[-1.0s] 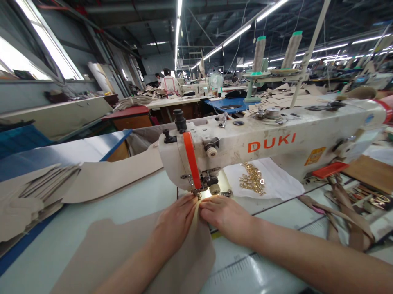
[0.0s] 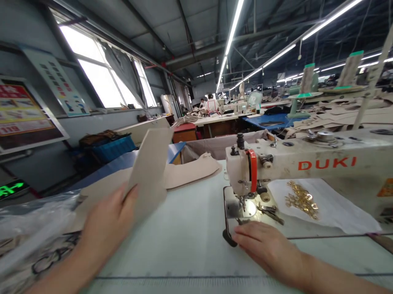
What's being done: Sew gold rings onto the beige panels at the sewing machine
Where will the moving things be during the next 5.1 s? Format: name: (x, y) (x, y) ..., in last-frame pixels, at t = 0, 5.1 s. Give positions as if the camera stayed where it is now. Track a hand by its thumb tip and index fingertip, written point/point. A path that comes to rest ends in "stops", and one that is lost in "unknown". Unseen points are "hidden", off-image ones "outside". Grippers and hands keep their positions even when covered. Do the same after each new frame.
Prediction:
beige fabric panel: (149, 173) (183, 173)
left hand: (142, 180)/(151, 175) (208, 205)/(207, 206)
right hand: (244, 246)/(232, 239) (287, 186)/(287, 182)

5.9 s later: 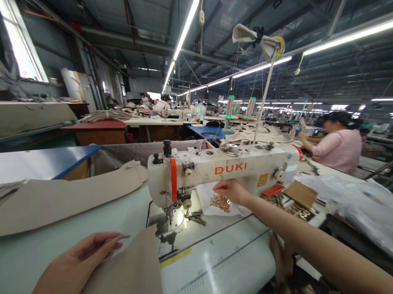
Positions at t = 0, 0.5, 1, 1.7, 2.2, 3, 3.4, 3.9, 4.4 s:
small gold ring: (214, 189) (173, 244) (153, 250) (152, 248) (149, 248) (145, 258) (144, 265) (149, 255) (153, 253)
short beige fabric tab: (130, 244) (143, 256) (146, 252) (144, 254) (144, 255) (142, 267) (141, 268) (146, 258) (148, 257)
right hand: (214, 191)/(213, 192) (177, 251)/(176, 244) (148, 250)/(150, 248) (150, 245)/(154, 250) (146, 249)/(151, 251) (141, 263)/(151, 257) (149, 272)/(150, 272) (155, 256)/(154, 263) (152, 260)/(154, 258)

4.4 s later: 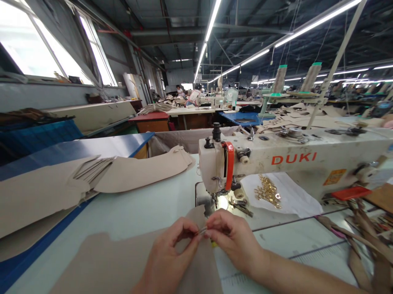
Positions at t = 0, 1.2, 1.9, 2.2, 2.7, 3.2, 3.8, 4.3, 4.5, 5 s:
beige fabric panel: (135, 265) (146, 267) (146, 271) (148, 269) (150, 269) (148, 267) (149, 262) (152, 261) (151, 262) (152, 264)
small gold ring: (206, 229) (214, 221) (215, 219) (216, 221) (215, 220) hidden hidden hidden hidden hidden
short beige fabric tab: (202, 232) (208, 223) (213, 221) (213, 222) (213, 221) hidden hidden hidden hidden hidden
left hand: (199, 236)/(198, 237) (203, 233)/(205, 216) (211, 223)/(213, 230) (211, 223)/(214, 230) (212, 222)/(214, 229) (212, 222)/(215, 229) (213, 220)/(215, 225) stops
right hand: (206, 235)/(207, 234) (216, 226)/(216, 227) (218, 219)/(217, 227) (223, 227)/(218, 228) (223, 228)/(219, 229) (222, 252)/(224, 248) (219, 254)/(223, 255) (219, 252)/(223, 253) (219, 251)/(222, 251) (217, 241)/(217, 239)

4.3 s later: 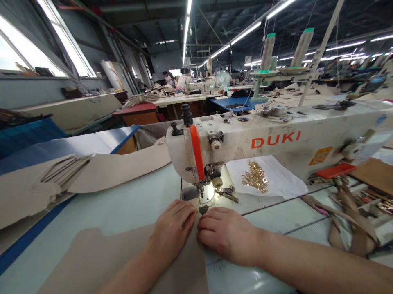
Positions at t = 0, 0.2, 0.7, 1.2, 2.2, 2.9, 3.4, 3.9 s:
beige fabric panel: (129, 260) (128, 261) (128, 264) (120, 268) (146, 228) (141, 237) (137, 242) (138, 241)
left hand: (195, 212)/(197, 216) (196, 212)/(198, 216) (196, 213)/(198, 216) (190, 216)/(197, 216) (198, 195)/(203, 196) (199, 195)/(203, 197) (198, 197)/(202, 197) (198, 198)/(202, 200)
right hand: (200, 243)/(205, 243) (200, 242)/(204, 241) (198, 233)/(199, 230) (198, 234)/(202, 232) (206, 208)/(206, 207) (206, 208)/(204, 206) (206, 214)/(204, 211) (205, 214)/(207, 212)

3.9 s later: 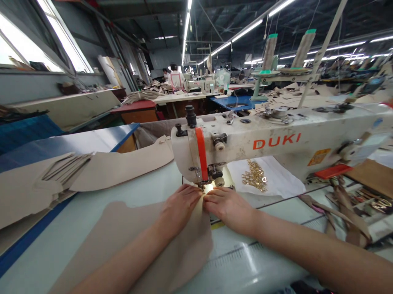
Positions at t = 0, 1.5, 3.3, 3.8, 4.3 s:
beige fabric panel: (141, 238) (138, 246) (57, 109) (118, 165) (111, 168)
beige fabric panel: (21, 194) (21, 194) (21, 194) (21, 194) outside
left hand: (200, 197)/(203, 198) (196, 200)/(201, 202) (78, 152)/(95, 143) (120, 183)/(111, 167) outside
right hand: (207, 212)/(208, 211) (203, 219)/(206, 218) (199, 238)/(189, 245) unknown

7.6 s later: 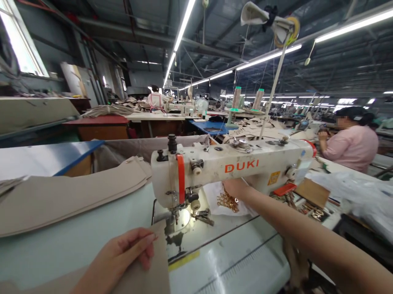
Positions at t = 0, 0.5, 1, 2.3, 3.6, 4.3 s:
small gold ring: hidden hidden hidden (167, 249) (159, 255) (159, 255)
short beige fabric tab: (155, 237) (156, 230) (154, 239) (159, 252) (151, 264) (156, 259)
left hand: (156, 235)/(151, 254) (154, 236)/(159, 237) (153, 242)/(152, 244) (156, 253)/(156, 257) (162, 259)/(160, 257) (150, 265)/(156, 266)

